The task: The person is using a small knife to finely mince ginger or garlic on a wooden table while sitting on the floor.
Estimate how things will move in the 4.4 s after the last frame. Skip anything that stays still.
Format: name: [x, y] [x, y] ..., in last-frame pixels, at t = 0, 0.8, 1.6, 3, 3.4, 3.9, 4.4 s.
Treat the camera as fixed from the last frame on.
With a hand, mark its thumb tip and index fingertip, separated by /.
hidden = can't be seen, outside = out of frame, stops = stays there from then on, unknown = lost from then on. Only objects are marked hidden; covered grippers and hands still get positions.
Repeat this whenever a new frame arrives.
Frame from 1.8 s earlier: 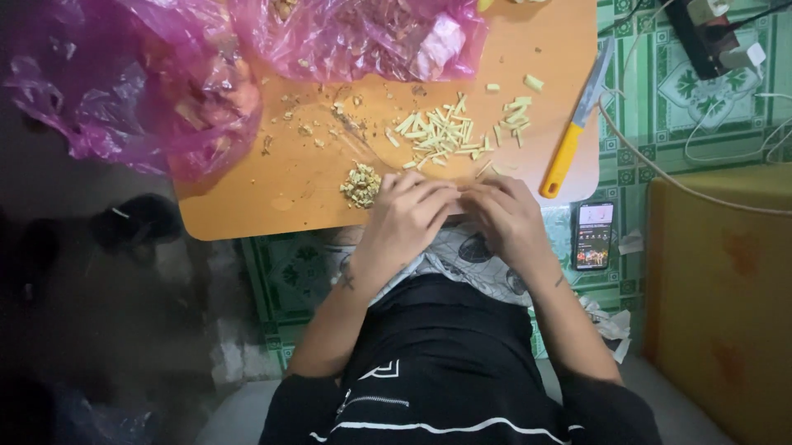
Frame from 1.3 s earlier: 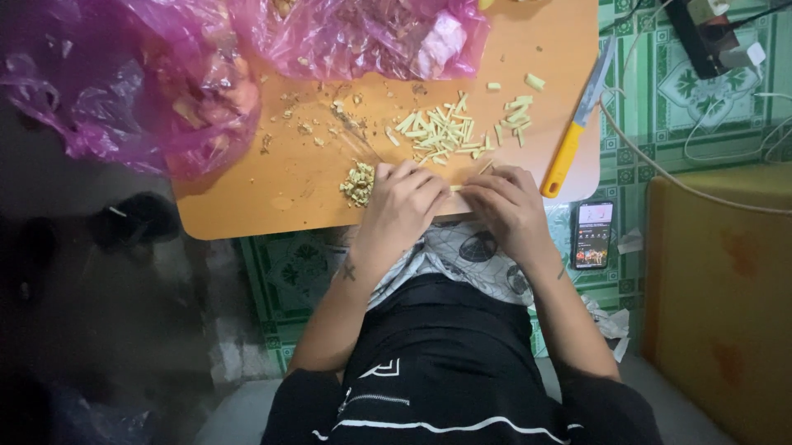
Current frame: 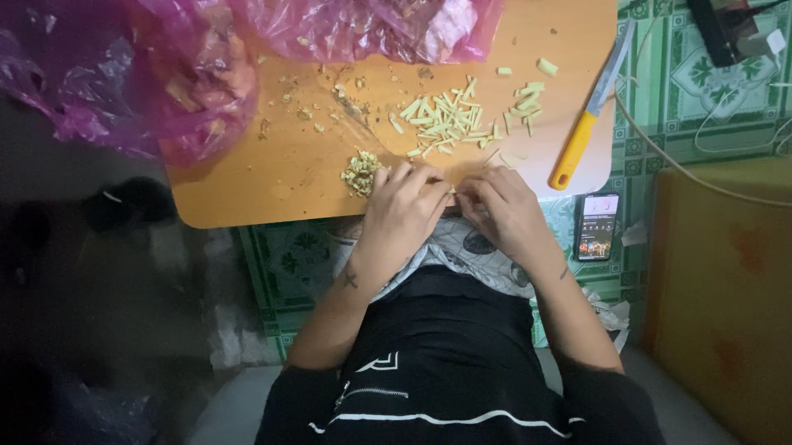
right hand: [458, 195]/[462, 185] [550, 84]/[547, 67] [480, 199]/[477, 185] [464, 202]/[464, 193] [467, 193]/[466, 190] [474, 203]/[471, 203] [490, 203]/[485, 199]

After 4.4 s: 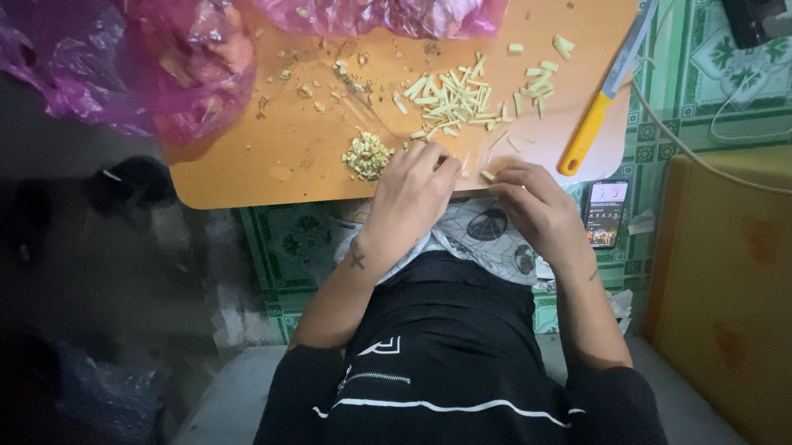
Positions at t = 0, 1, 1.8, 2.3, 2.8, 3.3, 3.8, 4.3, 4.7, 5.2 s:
small bunch of ginger strips: [464, 173] [484, 173] [469, 176] [471, 178] [469, 176] [465, 176] [463, 174] [466, 177] [462, 174] [466, 181]
left hand: [454, 168]/[456, 166] [470, 178]/[477, 166] [469, 170]/[462, 177] [467, 176]/[464, 178] [459, 169]/[471, 161] [459, 171]/[470, 162] [459, 167]/[475, 157] [457, 170]/[467, 146] [454, 162]/[464, 155] [457, 180]/[464, 178]
right hand: [498, 186]/[493, 183] [495, 180]/[498, 167] [472, 184]/[477, 182] [473, 185]/[480, 178] [474, 185]/[475, 175] [468, 181]/[468, 176] [468, 183]/[470, 173] [544, 106]/[562, 102] [534, 134]/[539, 125] [473, 189]/[477, 181]

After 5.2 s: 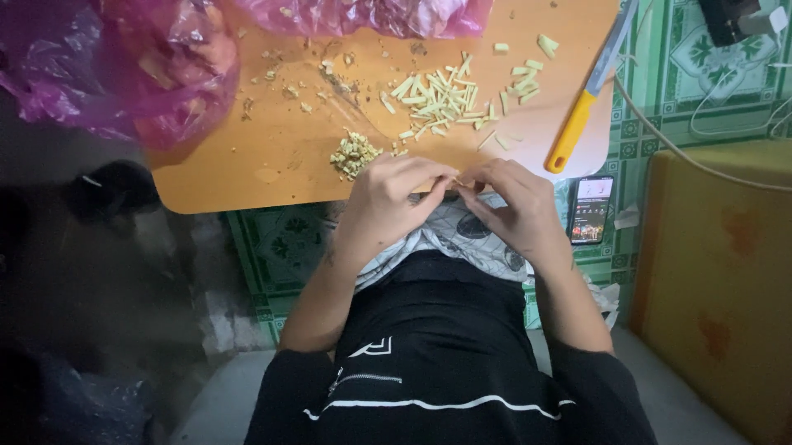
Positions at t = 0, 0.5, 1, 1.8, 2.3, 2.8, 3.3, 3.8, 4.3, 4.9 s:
left hand: [446, 179]/[453, 176] [443, 181]/[448, 177] [440, 176]/[444, 166] [442, 169]/[435, 175] [436, 170]/[431, 171] [429, 162]/[434, 149] [455, 178]/[463, 165] [454, 178]/[455, 181] [449, 169]/[448, 172] [447, 168]/[449, 170]
right hand: [462, 188]/[466, 179] [461, 185]/[462, 174] [459, 183]/[462, 172] [458, 181]/[460, 169] [465, 188]/[466, 163] [531, 65]/[534, 53] [472, 177]/[468, 169] [470, 183]/[470, 179] [461, 182]/[461, 173] [457, 183]/[459, 172]

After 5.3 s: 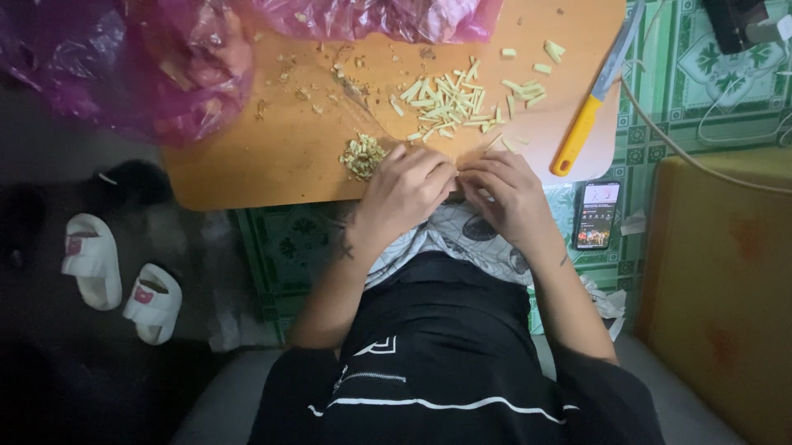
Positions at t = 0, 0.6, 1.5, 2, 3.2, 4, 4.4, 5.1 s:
yellow-handled knife: [596, 91] [596, 91] [604, 128] [484, 205] [472, 203] [470, 200] [468, 194] [471, 207]
right hand: [460, 185]/[463, 176] [454, 180]/[458, 175] [586, 158]/[622, 115] [492, 262]/[488, 204] [477, 258]/[476, 201] [476, 260]/[475, 198] [470, 256]/[471, 193] [477, 273]/[477, 204]

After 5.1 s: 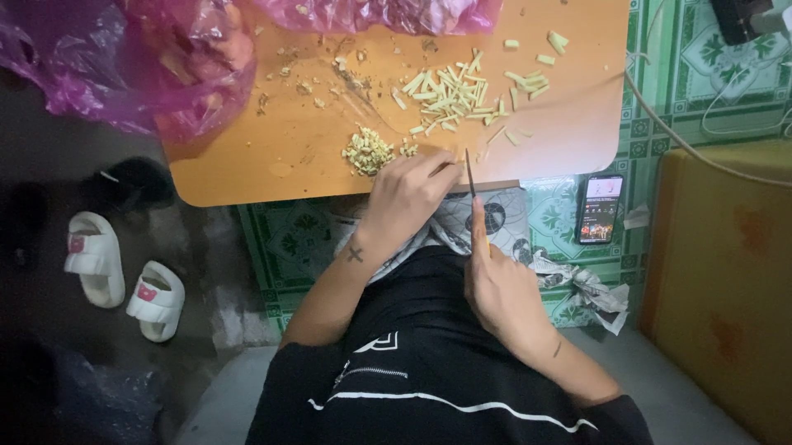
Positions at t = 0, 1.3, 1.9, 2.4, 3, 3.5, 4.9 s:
yellow-handled knife: [475, 203] [473, 200] [468, 199] [467, 193] [466, 197] [463, 189] [465, 200]
right hand: [480, 269]/[481, 200] [474, 266]/[479, 200] [471, 264]/[473, 197] [469, 255]/[471, 193] [467, 260]/[471, 194] [465, 251]/[469, 187] [468, 263]/[470, 200]

